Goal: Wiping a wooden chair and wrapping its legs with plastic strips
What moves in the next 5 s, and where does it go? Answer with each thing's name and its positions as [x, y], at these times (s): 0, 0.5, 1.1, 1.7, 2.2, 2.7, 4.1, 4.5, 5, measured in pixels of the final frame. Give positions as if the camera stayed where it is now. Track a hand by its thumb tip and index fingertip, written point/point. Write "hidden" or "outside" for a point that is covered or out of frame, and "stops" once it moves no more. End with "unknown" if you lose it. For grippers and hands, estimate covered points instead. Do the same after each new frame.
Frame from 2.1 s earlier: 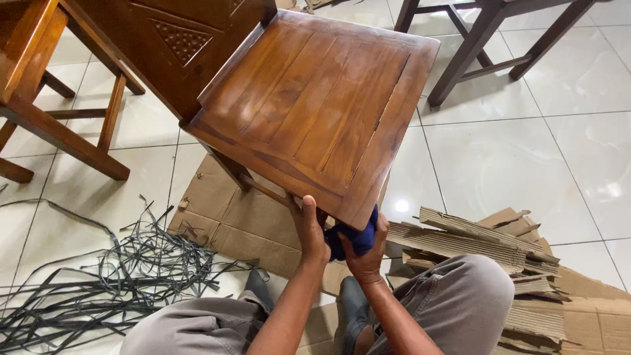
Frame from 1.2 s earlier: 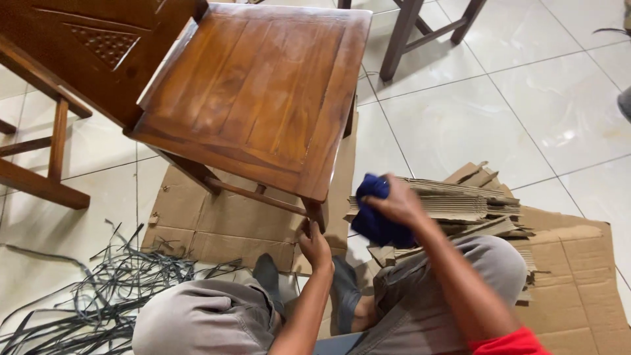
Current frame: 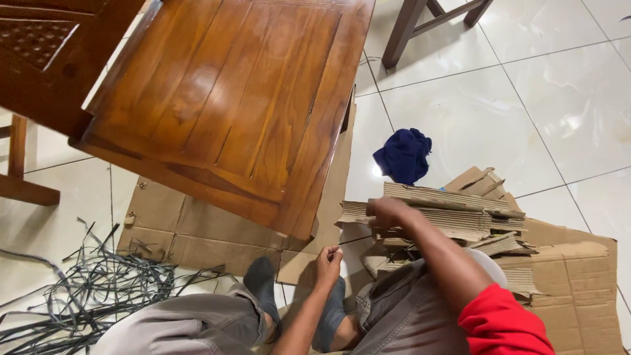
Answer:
corrugated cardboard strip: [380, 214] [374, 208] [368, 229] [298, 243] [301, 235] [299, 249] [293, 241] stops
left hand: [341, 250]/[340, 247] [332, 250]/[332, 246] [361, 253]/[341, 219] [309, 232]/[285, 222] [317, 231]/[298, 217] [311, 244]/[305, 228] [314, 238]/[288, 214] [313, 239]/[293, 214] [313, 235]/[295, 214]
right hand: [364, 226]/[371, 219] [383, 222]/[381, 215] [372, 224]/[364, 210] [311, 229]/[315, 212] [360, 221]/[364, 212] [385, 210]/[387, 213] [299, 241]/[302, 208] [309, 237]/[308, 201] [293, 242]/[309, 229]

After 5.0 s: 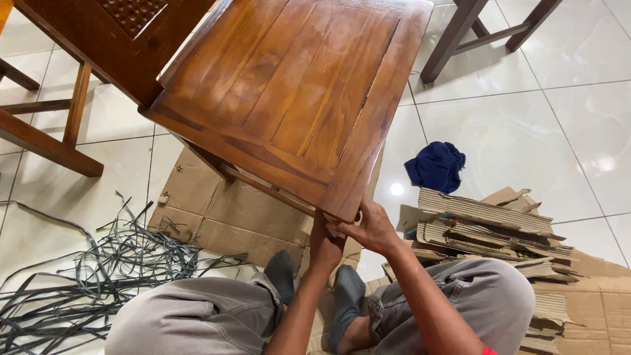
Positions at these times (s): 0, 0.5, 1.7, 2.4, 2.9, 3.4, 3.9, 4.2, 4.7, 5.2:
black plastic strip: hidden hidden hidden hidden hidden hidden [347, 234] [337, 231] [342, 254] [339, 248]
left hand: [349, 225]/[333, 203] [325, 220]/[322, 201] [284, 207]/[293, 200] [325, 225]/[327, 231] [332, 239]/[338, 233] [335, 239]/[340, 229] [340, 229]/[345, 229] [335, 235]/[340, 225] [338, 264]/[344, 257] [351, 271]/[351, 269]
right hand: [334, 226]/[350, 215] [336, 225]/[344, 215] [337, 225]/[349, 214] [341, 225]/[355, 204] [336, 228]/[348, 201] [340, 227]/[347, 204] [351, 229]/[354, 225] [339, 226]/[346, 229] [340, 230]/[347, 232] [336, 235]/[338, 238]

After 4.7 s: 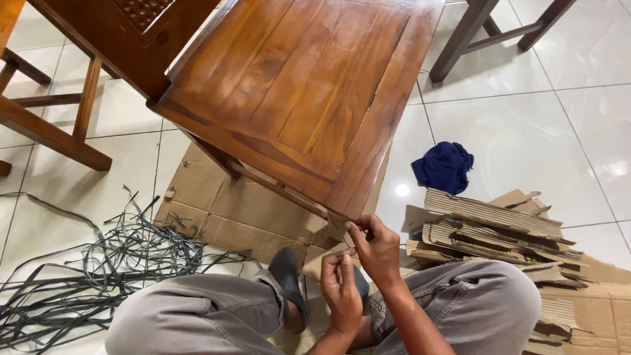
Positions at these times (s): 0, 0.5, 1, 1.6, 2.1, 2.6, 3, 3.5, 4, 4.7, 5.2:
black plastic strip: [350, 250] [347, 244] [350, 247] [332, 235] [338, 235] [339, 233] [341, 231] [344, 227] [340, 226] [345, 230] [345, 220]
left hand: [346, 261]/[352, 254] [359, 267]/[359, 266] [354, 267]/[356, 260] [328, 239]/[329, 235] [334, 243]/[337, 239] [338, 240]/[340, 235] [331, 237]/[335, 227] [337, 234]/[337, 227] [336, 235]/[336, 226] [338, 236]/[339, 231] [326, 226]/[327, 225]
right hand: [348, 227]/[355, 228] [345, 232]/[346, 235] [343, 232]/[341, 233] [342, 238]/[340, 236] [343, 241]/[343, 235] [348, 241]/[346, 231] [345, 239]/[346, 232] [349, 234]/[351, 231] [347, 238]/[344, 227] [353, 239]/[349, 229] [368, 222]/[369, 224]

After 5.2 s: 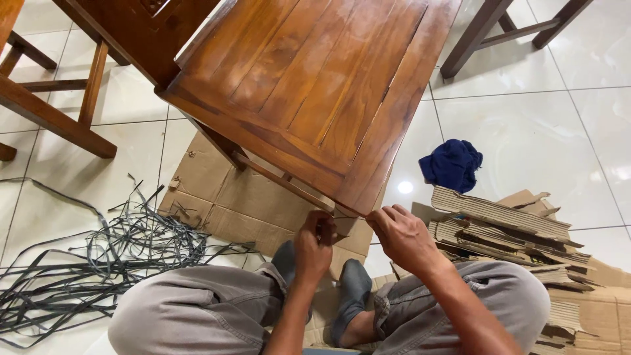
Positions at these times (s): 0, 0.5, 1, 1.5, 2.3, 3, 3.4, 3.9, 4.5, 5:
left hand: [329, 222]/[330, 222] [337, 234]/[340, 228] [326, 224]/[333, 226] [338, 244]/[343, 242] [337, 233]/[343, 218] [339, 229]/[344, 216] [340, 227]/[344, 215] [344, 224]/[342, 213] [346, 222]/[345, 214] [345, 218]/[347, 217]
right hand: [372, 220]/[373, 222] [368, 226]/[370, 225] [371, 221]/[369, 226] [367, 225]/[356, 221] [352, 226]/[350, 221] [352, 229]/[351, 219] [352, 227]/[352, 221] [354, 228]/[353, 219] [356, 224]/[353, 219] [355, 224]/[357, 222]

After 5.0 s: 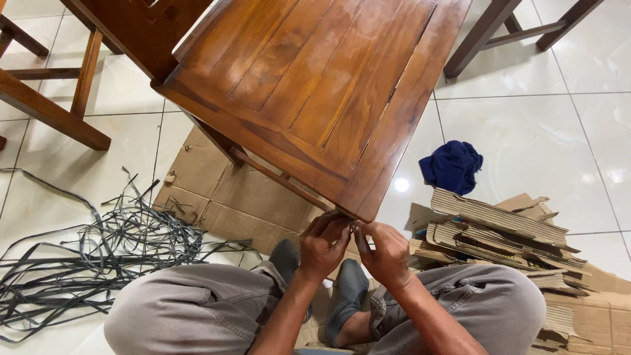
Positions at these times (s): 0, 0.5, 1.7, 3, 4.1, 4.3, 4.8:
black plastic strip: [353, 228] [362, 224] [351, 226] [355, 225] [361, 224] [356, 214] [356, 214]
left hand: [349, 223]/[350, 221] [349, 224]/[351, 222] [347, 224]/[347, 223] [345, 220]/[346, 223] [334, 212]/[339, 218] [329, 213]/[337, 220] [329, 257]/[331, 243]
right hand: [358, 228]/[360, 227] [358, 225]/[359, 224] [353, 228]/[353, 226] [360, 229]/[359, 230] [382, 221]/[377, 217] [392, 213]/[387, 208] [328, 272]/[324, 257]

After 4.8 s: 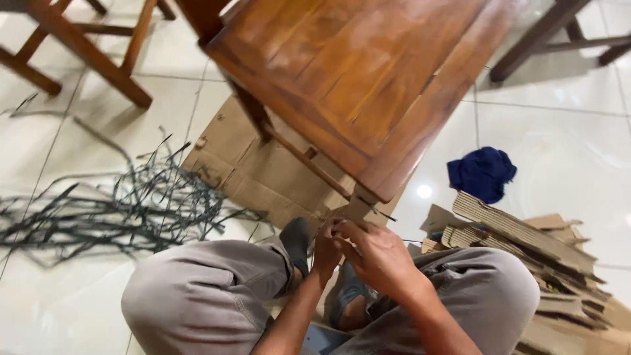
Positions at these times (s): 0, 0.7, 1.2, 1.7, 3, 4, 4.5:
black plastic strip: hidden hidden [243, 214] [247, 229] [284, 220] [322, 224] [355, 238]
left hand: [341, 240]/[345, 227] [300, 220]/[299, 228] [232, 213]/[234, 216] [250, 231]/[249, 232] [285, 220]/[288, 211] [324, 230]/[327, 221] [347, 234]/[349, 228]
right hand: [342, 243]/[340, 230] [283, 245]/[282, 231] [293, 261]/[297, 256] [285, 257]/[286, 254] [299, 208]/[297, 212] [325, 214]/[326, 219] [377, 225]/[375, 224]

